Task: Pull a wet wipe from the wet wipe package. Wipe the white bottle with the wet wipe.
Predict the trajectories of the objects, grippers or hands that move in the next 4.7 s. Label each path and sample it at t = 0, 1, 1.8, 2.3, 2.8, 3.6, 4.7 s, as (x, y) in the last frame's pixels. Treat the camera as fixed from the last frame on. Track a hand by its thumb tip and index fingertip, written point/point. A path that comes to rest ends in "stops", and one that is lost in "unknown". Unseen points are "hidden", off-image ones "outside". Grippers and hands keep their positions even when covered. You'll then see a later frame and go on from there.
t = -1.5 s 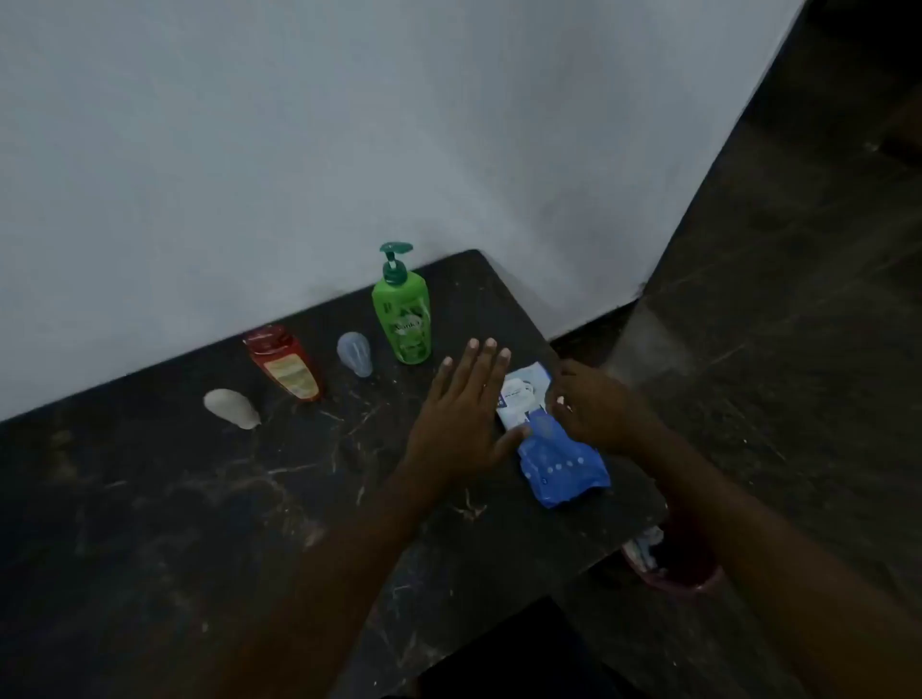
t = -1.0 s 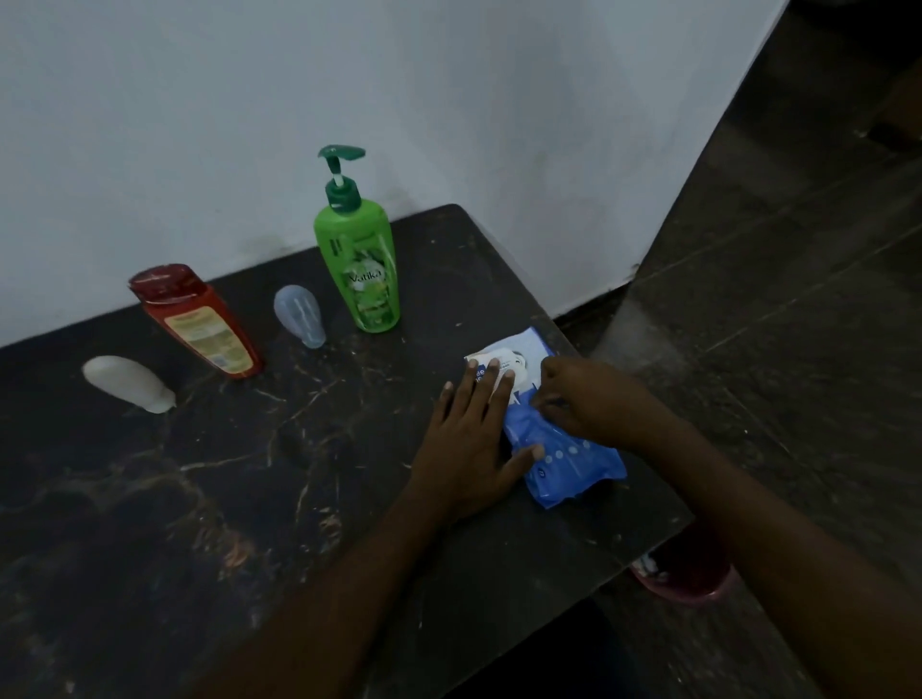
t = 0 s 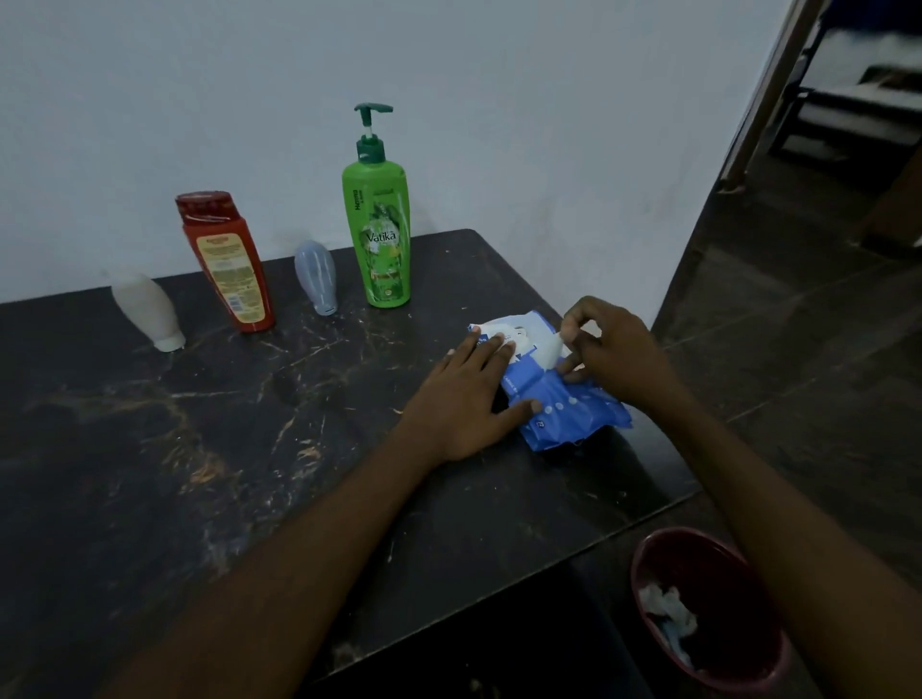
white wet wipe: (562, 343) (496, 333) (236, 406) (225, 356) (229, 350) (239, 352) (290, 467)
small white bottle: (148, 311) (148, 311) (148, 311) (148, 311) (149, 308) (182, 363) (243, 479)
left hand: (537, 398)/(506, 338) (468, 370)/(431, 318) (230, 420)/(227, 391) (152, 378)/(139, 370) (189, 336)/(137, 326) (213, 400)/(165, 360) (251, 509)/(225, 478)
right hand: (569, 336)/(570, 338) (519, 320)/(506, 298) (241, 419)/(232, 378) (234, 356)/(239, 343) (239, 350)/(232, 329) (255, 352)/(238, 331) (292, 460)/(279, 455)

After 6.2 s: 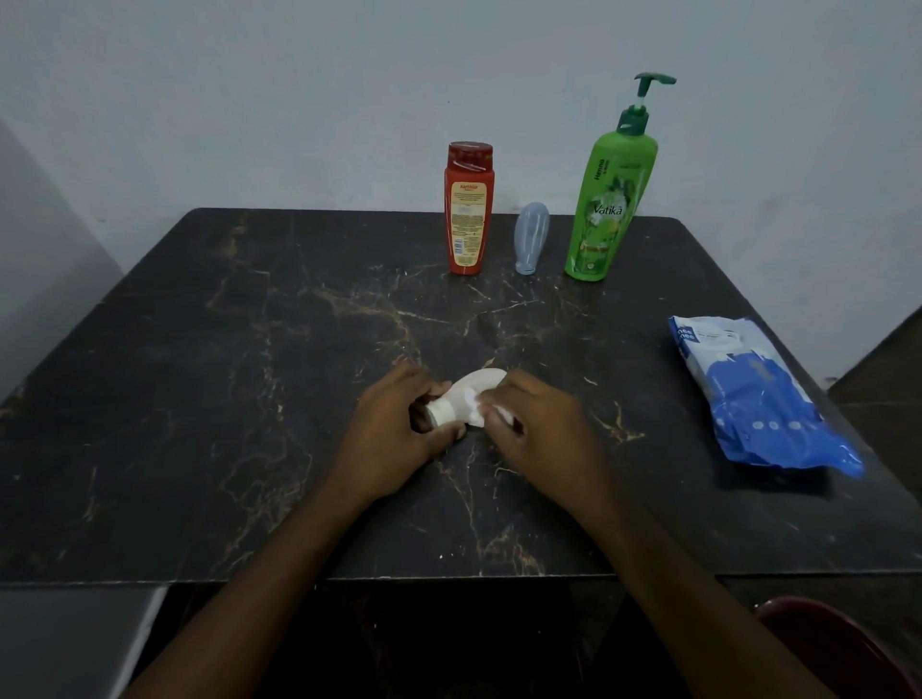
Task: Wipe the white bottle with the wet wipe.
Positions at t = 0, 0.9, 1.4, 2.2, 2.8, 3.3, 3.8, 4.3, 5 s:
white wet wipe: (487, 409) (526, 394) (514, 392) (530, 385) (531, 383) (500, 386) (472, 397) (535, 392) (534, 395)
right hand: (489, 410)/(480, 402) (526, 382)/(523, 378) (507, 388)/(501, 373) (522, 376)/(521, 364) (524, 374)/(520, 359) (498, 384)/(483, 365) (483, 406)/(461, 379) (536, 387)/(524, 375) (533, 388)/(527, 371)

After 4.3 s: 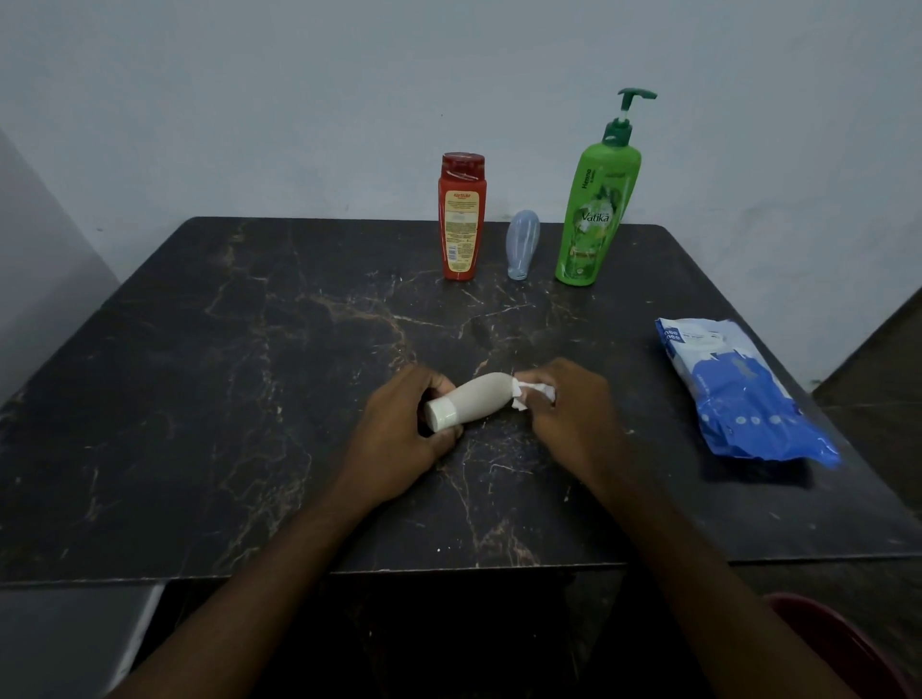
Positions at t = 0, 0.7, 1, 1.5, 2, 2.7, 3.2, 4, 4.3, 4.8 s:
white wet wipe: (527, 392) (527, 394) (492, 413) (516, 389) (521, 395) (523, 398) (508, 407) (518, 404) (486, 416) (469, 412)
left hand: (455, 429)/(450, 398) (465, 429)/(450, 401) (468, 426)/(450, 401) (449, 417)/(452, 382) (444, 419)/(459, 372) (455, 424)/(441, 387) (457, 425)/(442, 391) (457, 427)/(438, 402) stops
right hand: (528, 387)/(517, 376) (526, 388)/(519, 372) (493, 406)/(479, 396) (512, 388)/(503, 369) (521, 396)/(509, 375) (513, 395)/(513, 380) (501, 402)/(497, 397) (510, 397)/(509, 387) (488, 412)/(478, 397) (460, 411)/(458, 397)

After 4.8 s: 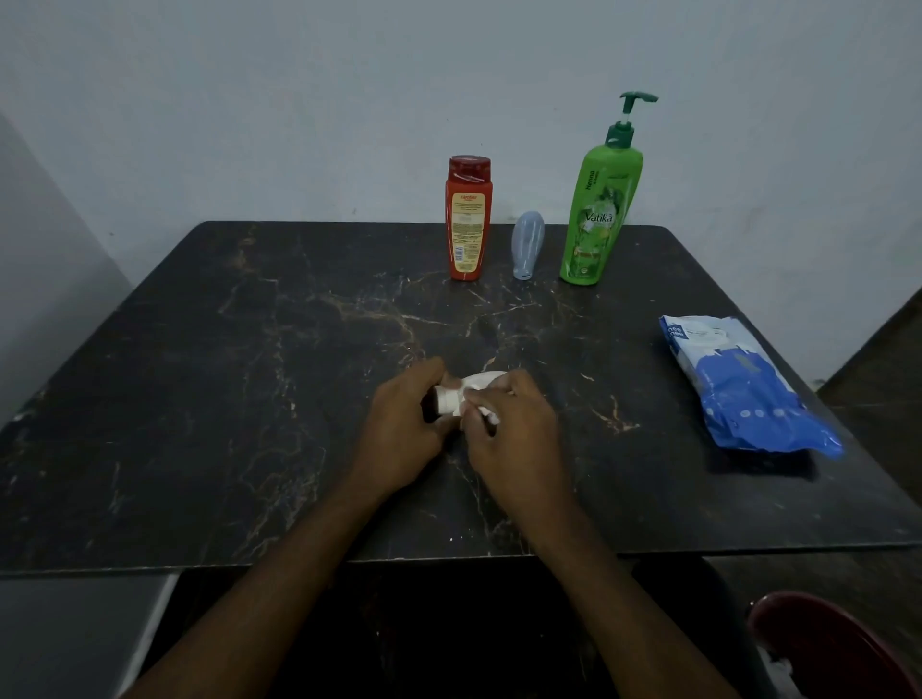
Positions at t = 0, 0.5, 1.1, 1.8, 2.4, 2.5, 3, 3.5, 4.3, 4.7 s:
white wet wipe: (478, 406) (523, 398) (533, 398) (485, 400) (476, 407) (518, 393) (497, 388) (475, 383) (535, 374) (521, 372)
small white bottle: (474, 389) (481, 392) (483, 393) (472, 393) (470, 391) (478, 394) (453, 400) (465, 400) (487, 392) (479, 390)
left hand: (463, 414)/(453, 394) (469, 417)/(460, 373) (472, 420)/(459, 380) (472, 421)/(458, 385) (471, 421)/(461, 387) (472, 422)/(462, 387) (465, 419)/(457, 392) stops
right hand: (470, 405)/(468, 392) (515, 391)/(517, 382) (526, 390)/(518, 385) (492, 393)/(485, 396) (489, 399)/(479, 406) (517, 390)/(504, 391) (466, 397)/(457, 390) (479, 389)/(471, 369) (529, 366)/(520, 370) (499, 375)/(481, 363)

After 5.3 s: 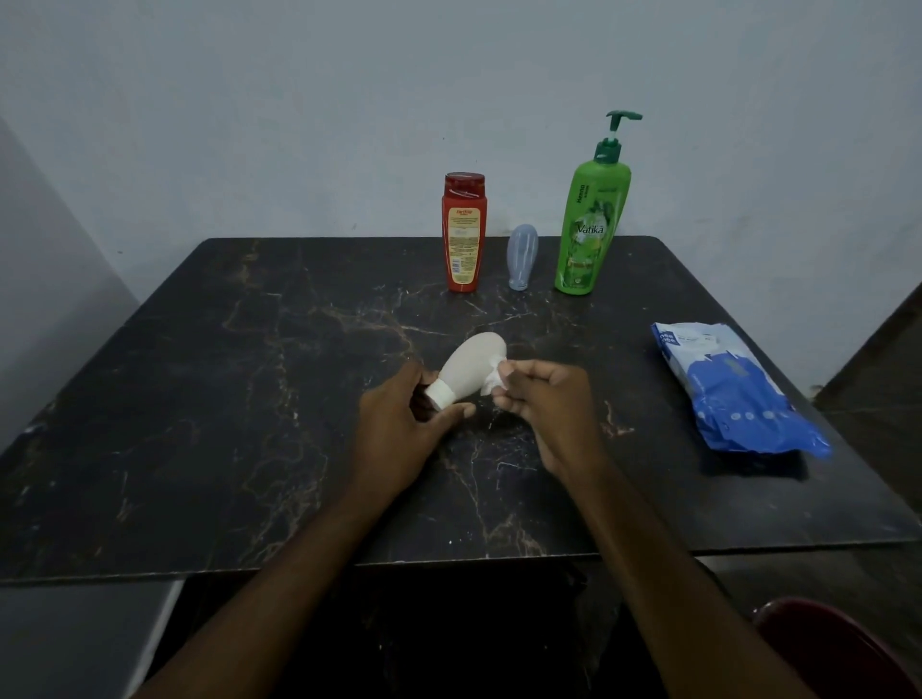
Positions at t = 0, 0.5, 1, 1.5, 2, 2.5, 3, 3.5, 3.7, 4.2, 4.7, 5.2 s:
white wet wipe: (494, 378) (488, 379) (526, 368) (489, 378) (465, 427) (530, 416) (498, 388) (498, 418) (497, 394) (508, 414) (512, 425) (519, 427)
small white bottle: (468, 368) (469, 365) (477, 376) (473, 397) (453, 398) (473, 410) (475, 413) (470, 414) (473, 414) (476, 417) (483, 425) (491, 421)
left hand: (471, 410)/(438, 391) (471, 413)/(439, 397) (461, 410)/(444, 381) (471, 411)/(456, 383) (456, 384)/(455, 368) (475, 409)/(478, 376) (485, 428)/(477, 392) (484, 427)/(477, 393) (487, 431)/(472, 401) (489, 432)/(478, 411) (488, 444)/(488, 415) (501, 431)/(489, 415)
right hand: (503, 368)/(503, 367) (495, 372)/(496, 373) (515, 356)/(514, 352) (481, 374)/(473, 371) (464, 405)/(468, 414) (527, 410)/(521, 398) (505, 396)/(497, 380) (511, 423)/(498, 413) (504, 390)/(503, 382) (518, 415)/(506, 412) (519, 431)/(508, 420) (525, 423)/(520, 410)

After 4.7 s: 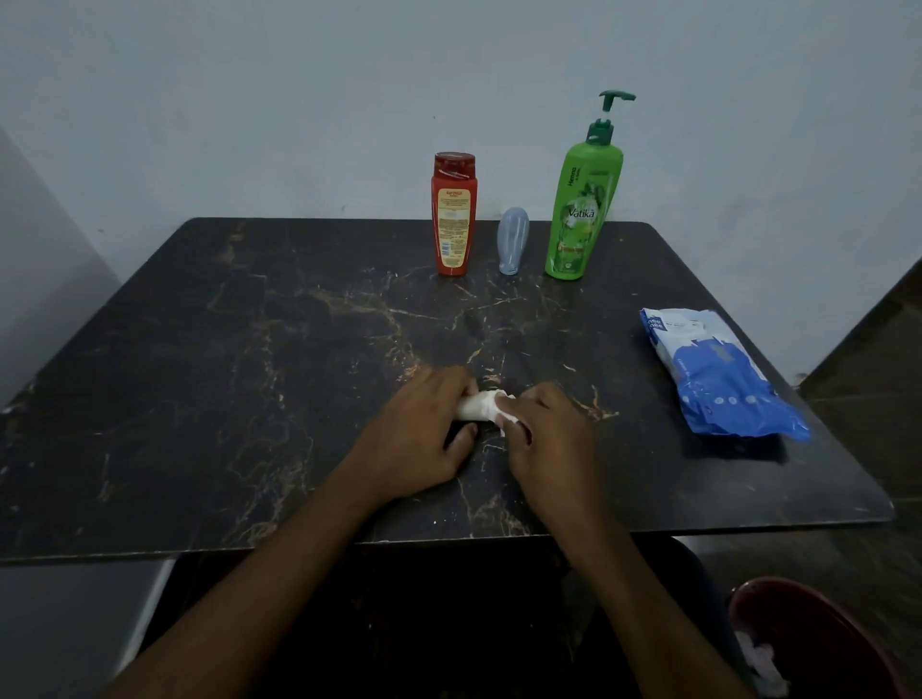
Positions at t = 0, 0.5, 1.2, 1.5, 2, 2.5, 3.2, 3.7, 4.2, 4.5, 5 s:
white wet wipe: (498, 408) (505, 410) (504, 415) (504, 410) (507, 395) (500, 411) (516, 377) (518, 393) (509, 381) (512, 394) (509, 381)
small white bottle: (470, 408) (478, 404) (477, 406) (474, 406) (477, 409) (461, 384) (457, 393) (459, 400) stops
left hand: (474, 427)/(474, 398) (487, 414)/(476, 398) (485, 425)/(479, 391) (485, 425)/(476, 389) (484, 426)/(477, 398) (472, 403)/(455, 390) (477, 413)/(454, 391) (479, 418)/(462, 395) stops
right hand: (505, 414)/(494, 403) (511, 407)/(506, 393) (511, 396)/(502, 402) (505, 401)/(500, 393) (491, 380)/(492, 388) (508, 397)/(490, 397) (498, 377)/(500, 358) (500, 390)/(499, 380) (493, 385)/(494, 375) (494, 395)/(497, 386) (488, 387)/(491, 380)

